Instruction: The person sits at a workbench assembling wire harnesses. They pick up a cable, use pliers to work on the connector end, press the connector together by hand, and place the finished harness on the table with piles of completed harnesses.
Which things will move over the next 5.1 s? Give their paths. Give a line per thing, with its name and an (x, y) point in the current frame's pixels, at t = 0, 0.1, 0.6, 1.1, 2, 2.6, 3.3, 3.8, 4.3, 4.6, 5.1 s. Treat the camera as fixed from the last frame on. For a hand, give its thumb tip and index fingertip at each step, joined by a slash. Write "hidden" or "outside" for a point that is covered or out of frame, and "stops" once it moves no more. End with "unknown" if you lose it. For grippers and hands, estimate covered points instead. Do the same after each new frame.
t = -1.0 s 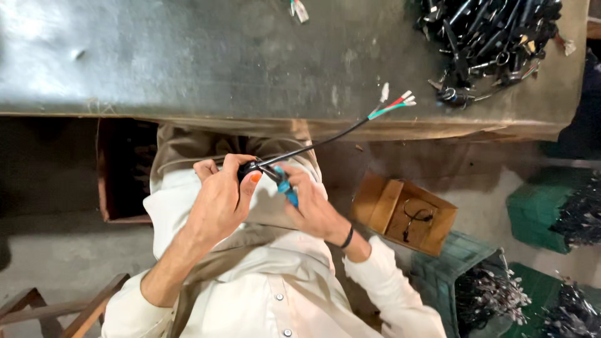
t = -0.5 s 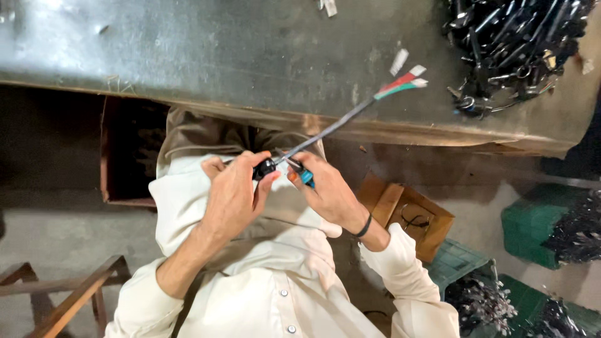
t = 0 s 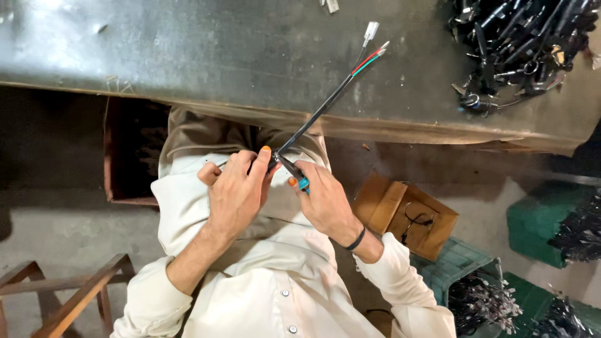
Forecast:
blue-handled pliers: (297, 175) (299, 178) (313, 179) (305, 174) outside stops
black wire harness with switch: (322, 109) (325, 110) (371, 171) (345, 138) hidden hidden hidden hidden hidden hidden hidden
black wire harness with keyed switch: hidden hidden hidden hidden hidden hidden (331, 23) (339, 109) (221, 74) (236, 81) (317, 157)
left hand: (272, 168)/(264, 148) (276, 170)/(267, 149) (293, 205)/(288, 183) (283, 186)/(271, 165) outside outside (330, 92)/(322, 86) (269, 100)/(288, 79) (265, 130)/(251, 130) (285, 162)/(301, 147) (256, 120)/(228, 101)
right hand: (296, 184)/(297, 167) (297, 184)/(300, 167) (301, 177)/(304, 158) (301, 177)/(297, 165) (368, 64)/(411, 27) (374, 65)/(402, 40) (370, 80)/(393, 61) (386, 118)/(390, 109) (286, 176)/(295, 176) (294, 176)/(309, 178) (393, 196)/(421, 168)

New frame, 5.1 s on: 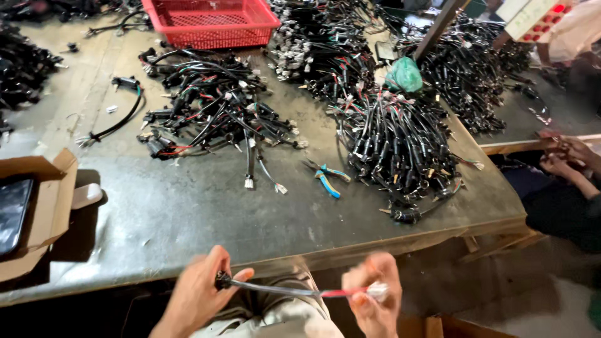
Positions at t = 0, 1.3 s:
black wire harness with keyed switch: (291, 291) (336, 311)
left hand: (246, 279)/(224, 272) (276, 324)/(272, 312)
right hand: (346, 300)/(359, 272) (292, 322)/(288, 310)

